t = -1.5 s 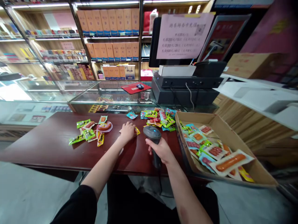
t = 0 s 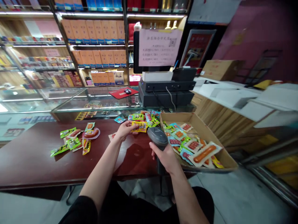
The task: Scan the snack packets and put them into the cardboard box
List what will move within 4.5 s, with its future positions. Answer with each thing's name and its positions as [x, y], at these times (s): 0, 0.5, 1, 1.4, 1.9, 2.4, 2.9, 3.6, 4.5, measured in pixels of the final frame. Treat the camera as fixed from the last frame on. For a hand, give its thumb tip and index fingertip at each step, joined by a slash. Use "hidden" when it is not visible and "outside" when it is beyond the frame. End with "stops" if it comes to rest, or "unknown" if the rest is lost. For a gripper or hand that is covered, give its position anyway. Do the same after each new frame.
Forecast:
gray handheld barcode scanner: [158, 142] [218, 164] [166, 148] [137, 140] [136, 141] [142, 143] [145, 145] [158, 144] [190, 155]
small sausage packet with yellow back: [139, 126] [168, 136] [201, 147] stops
small sausage packet with yellow back: [113, 136] [113, 136] [113, 136] [115, 137] [117, 137] [124, 131] [130, 132] [140, 127] hidden
left hand: [139, 125]/[136, 124] [199, 133]/[193, 129] [145, 123]/[143, 122] [121, 139]/[118, 131] [118, 140]/[119, 139] [126, 131]/[123, 130] [132, 132]/[128, 131] [141, 127]/[138, 125] [168, 125]/[164, 123]
right hand: [150, 143]/[152, 148] [204, 156]/[201, 162] unknown

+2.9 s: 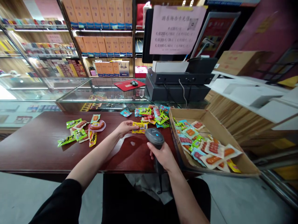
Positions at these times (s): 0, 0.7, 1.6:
gray handheld barcode scanner: [155, 142] [171, 143] [210, 158]
small sausage packet with yellow back: [139, 128] [151, 123] hidden
left hand: [140, 128]/[136, 126] [151, 123]/[147, 120] [182, 122]/[176, 119]
right hand: [147, 142]/[150, 147] [163, 142]/[165, 148] [198, 155]/[196, 162]

